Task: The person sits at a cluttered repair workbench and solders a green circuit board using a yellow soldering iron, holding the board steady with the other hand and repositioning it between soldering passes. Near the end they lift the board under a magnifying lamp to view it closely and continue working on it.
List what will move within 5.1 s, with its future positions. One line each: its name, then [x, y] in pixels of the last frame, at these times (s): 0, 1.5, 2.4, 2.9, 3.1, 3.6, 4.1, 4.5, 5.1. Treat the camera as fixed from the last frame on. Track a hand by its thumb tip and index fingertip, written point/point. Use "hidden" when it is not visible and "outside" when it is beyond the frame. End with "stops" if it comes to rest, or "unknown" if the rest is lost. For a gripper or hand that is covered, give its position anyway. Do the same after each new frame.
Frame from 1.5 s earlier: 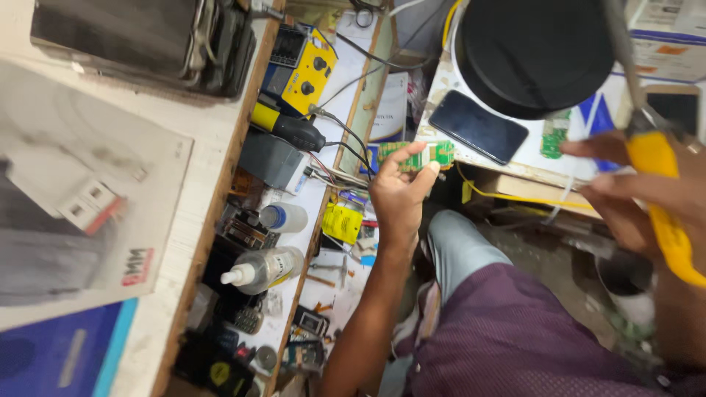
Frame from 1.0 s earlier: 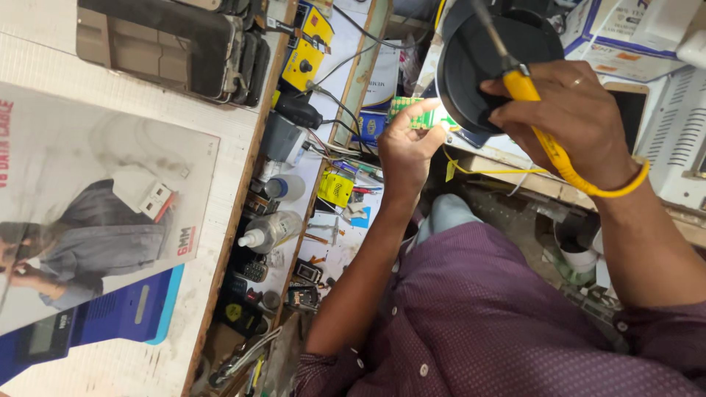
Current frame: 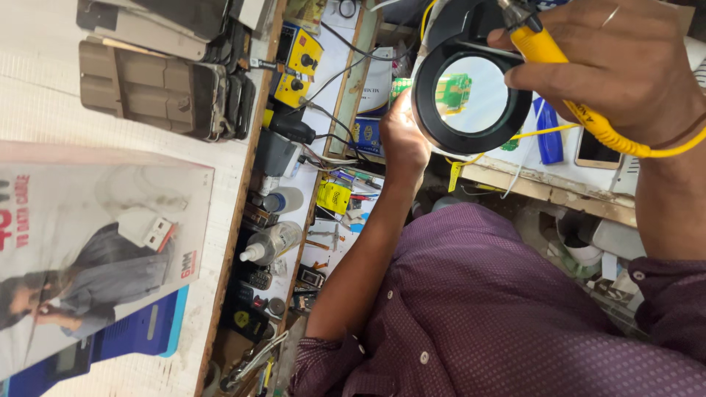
green circuit board: [435, 93] [434, 79] [455, 81] stops
yellow soldering iron: [538, 46] hidden [564, 98] [533, 84] stops
left hand: [422, 107]/[427, 82] [436, 91]/[430, 74] [458, 96]/[449, 83] [452, 100]/[441, 85] [453, 103]/[442, 88] [455, 99]/[446, 86] [454, 98]/[442, 84] [447, 102]/[440, 86] [434, 99]/[436, 86]

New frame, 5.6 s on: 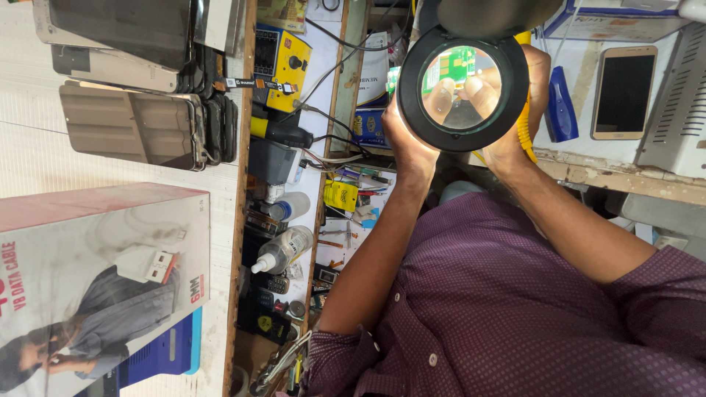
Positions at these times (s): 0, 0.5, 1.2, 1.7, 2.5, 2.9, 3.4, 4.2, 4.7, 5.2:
green circuit board: [445, 68] [445, 68] [444, 61] [444, 63] [343, 220] [362, 270] [371, 250] [360, 247] stops
yellow soldering iron: [527, 64] [528, 65] [528, 64] [528, 66] [477, 149] [429, 210] [414, 192] [422, 228] [419, 236] [416, 238]
left hand: [427, 90]/[429, 74] [424, 90]/[428, 75] [400, 80]/[425, 68] [444, 82]/[434, 70] [354, 221]/[339, 210] [373, 269]/[364, 263] [380, 246]/[369, 244] [365, 239]/[352, 238] stops
right hand: [474, 85]/[505, 60] [474, 85]/[503, 62] [475, 74]/[507, 44] [478, 75]/[506, 43] [467, 157]/[458, 156] [426, 219]/[420, 213] [419, 196]/[413, 187] [412, 231]/[410, 228] [410, 238]/[406, 237] [408, 240]/[404, 238]

